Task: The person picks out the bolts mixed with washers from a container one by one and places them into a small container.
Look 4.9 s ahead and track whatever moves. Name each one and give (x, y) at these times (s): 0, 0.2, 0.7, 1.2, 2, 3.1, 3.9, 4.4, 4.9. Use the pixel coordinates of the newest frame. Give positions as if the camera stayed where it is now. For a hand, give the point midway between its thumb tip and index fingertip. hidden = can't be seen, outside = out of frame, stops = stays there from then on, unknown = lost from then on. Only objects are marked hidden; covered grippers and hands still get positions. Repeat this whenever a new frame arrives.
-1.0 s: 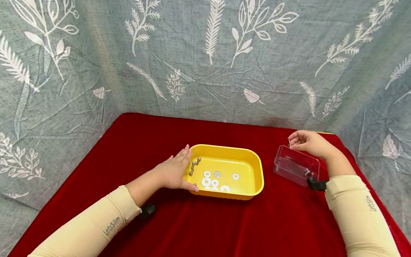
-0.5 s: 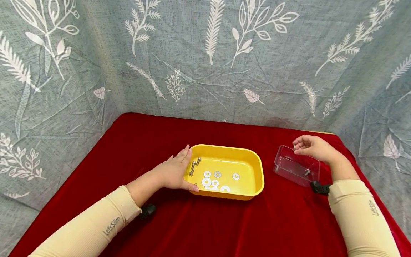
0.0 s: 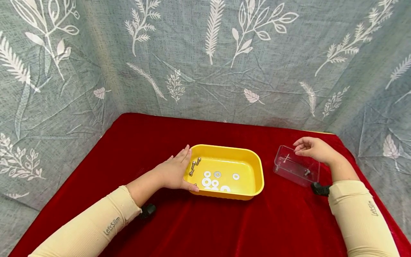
right hand: (284, 149) (284, 148) (268, 141) (237, 143) (206, 175) (187, 179) (188, 173) (187, 175) (186, 180)

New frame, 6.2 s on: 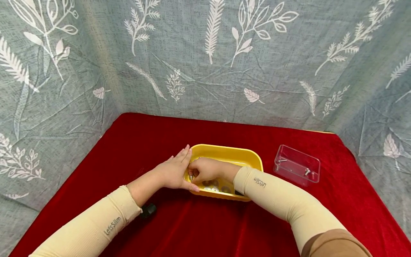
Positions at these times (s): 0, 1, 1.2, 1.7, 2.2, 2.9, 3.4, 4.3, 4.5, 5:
silver metal bolt: (191, 176) (202, 163) (207, 156) (221, 150) (243, 144) (278, 142) (286, 143) (282, 157) stops
right hand: (185, 179) (195, 164) (200, 158) (213, 151) (234, 145) (266, 142) (275, 144) (279, 150) (279, 149) (265, 142)

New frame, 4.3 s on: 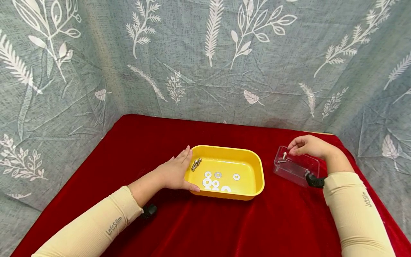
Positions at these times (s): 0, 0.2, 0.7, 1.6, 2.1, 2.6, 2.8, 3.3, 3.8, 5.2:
right hand: (279, 151) (279, 150) (265, 143) (213, 146) (199, 154) (196, 162) (195, 163) (193, 164) (190, 165) (193, 163)

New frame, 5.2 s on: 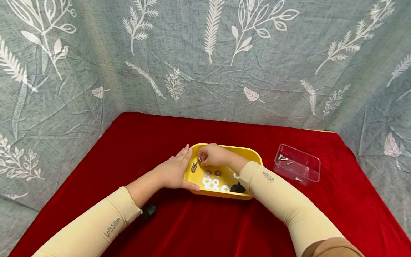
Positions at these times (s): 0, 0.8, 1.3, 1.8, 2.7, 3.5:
silver metal bolt: (200, 161) (201, 148) (215, 140) (236, 134) (283, 138) (294, 147)
right hand: (192, 161) (194, 150) (208, 142) (227, 137) (272, 140) (283, 148)

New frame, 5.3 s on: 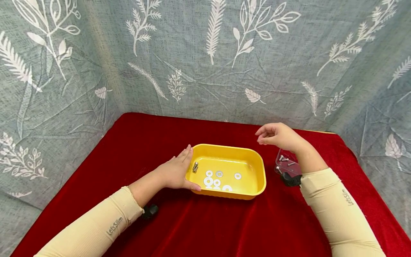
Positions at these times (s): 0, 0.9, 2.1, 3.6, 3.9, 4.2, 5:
right hand: (247, 139) (199, 154) (188, 168) (191, 164) (191, 166) (191, 166) (186, 166)

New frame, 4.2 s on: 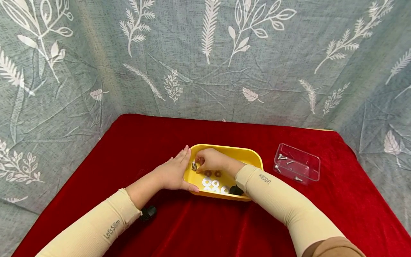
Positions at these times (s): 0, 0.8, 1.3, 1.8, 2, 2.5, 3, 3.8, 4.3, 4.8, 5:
silver metal bolt: (195, 166) (193, 167) (195, 166) (195, 164) (196, 162) (201, 155) (212, 143) (264, 130) (287, 141) (291, 149) (291, 151)
right hand: (189, 166) (185, 167) (187, 167) (188, 166) (189, 163) (194, 158) (205, 145) (255, 132) (277, 142) (280, 151) (280, 151)

